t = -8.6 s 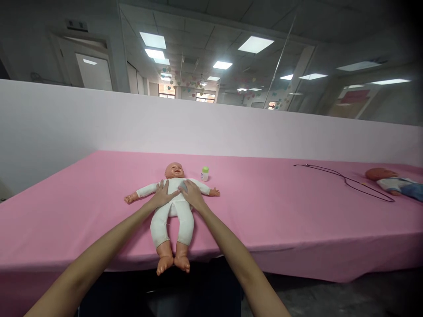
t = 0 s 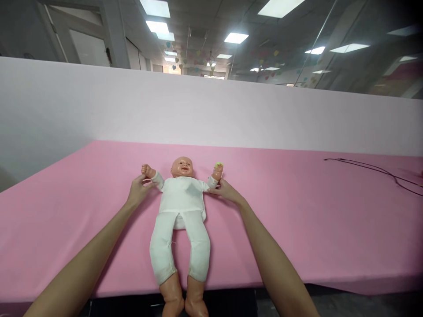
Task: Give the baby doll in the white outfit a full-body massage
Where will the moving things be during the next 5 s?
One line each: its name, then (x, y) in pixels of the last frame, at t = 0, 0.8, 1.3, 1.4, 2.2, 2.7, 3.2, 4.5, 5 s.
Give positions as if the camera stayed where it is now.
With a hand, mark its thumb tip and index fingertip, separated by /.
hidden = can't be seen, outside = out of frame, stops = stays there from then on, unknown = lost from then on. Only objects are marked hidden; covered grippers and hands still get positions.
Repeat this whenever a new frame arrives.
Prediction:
left hand: (158, 182)/(155, 179) (155, 180)/(155, 179) (164, 186)/(170, 182) (160, 182)/(162, 178) (162, 184)/(165, 178) (164, 186)/(166, 181) (153, 177)/(153, 179) (162, 186)/(165, 180) (164, 186)/(167, 180)
right hand: (207, 189)/(207, 182) (206, 180)/(207, 180) (204, 190)/(193, 183) (204, 187)/(198, 180) (203, 190)/(195, 182) (205, 191)/(195, 185) (204, 182)/(204, 183) (204, 190)/(196, 185) (202, 189)/(196, 182)

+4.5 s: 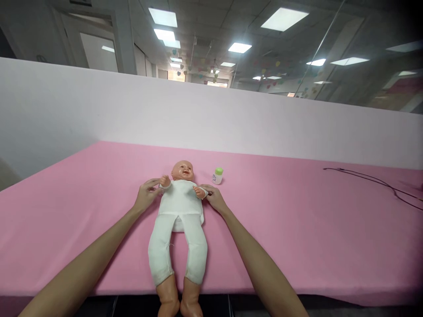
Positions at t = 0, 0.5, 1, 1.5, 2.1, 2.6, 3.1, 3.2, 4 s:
left hand: (163, 188)/(166, 182) (165, 188)/(167, 182) (163, 189)/(169, 185) (160, 183)/(159, 179) (154, 179)/(152, 176) (165, 191)/(171, 187) (158, 182)/(156, 178) (163, 188)/(169, 184) (141, 181)/(134, 177)
right hand: (203, 194)/(196, 188) (202, 192)/(196, 186) (204, 193)/(196, 186) (203, 189)/(201, 184) (203, 186)/(203, 188) (204, 194)/(196, 186) (202, 187)/(201, 185) (203, 193)/(196, 186) (227, 182)/(232, 179)

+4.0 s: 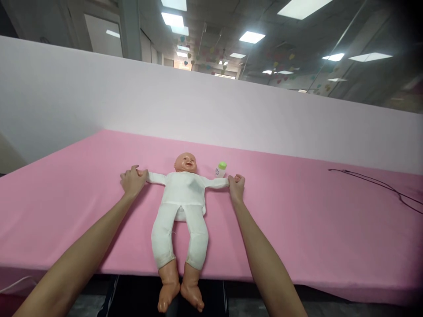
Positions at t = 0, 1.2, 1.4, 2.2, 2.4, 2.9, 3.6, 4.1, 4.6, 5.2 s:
right hand: (230, 176)/(235, 174) (217, 169)/(218, 160) (205, 167)/(208, 155) (196, 186)/(197, 176) (202, 185)/(204, 183) (198, 185)/(200, 175) (230, 183)/(237, 187) (220, 177)/(227, 176) (211, 178)/(217, 175) (207, 178)/(207, 178)

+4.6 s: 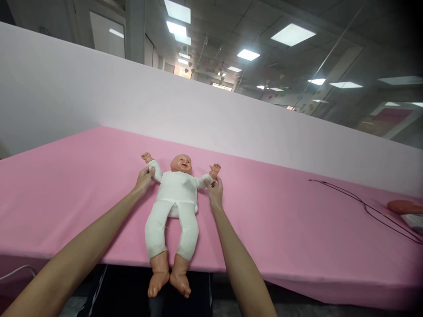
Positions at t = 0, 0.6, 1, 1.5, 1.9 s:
left hand: (157, 166)/(156, 172) (161, 171)/(160, 174) (156, 188)/(158, 185) (164, 168)/(160, 178) (155, 187)/(156, 184)
right hand: (205, 179)/(210, 176) (200, 179)/(200, 179) (202, 194)/(199, 191) (199, 179)/(198, 185) (201, 191)/(200, 190)

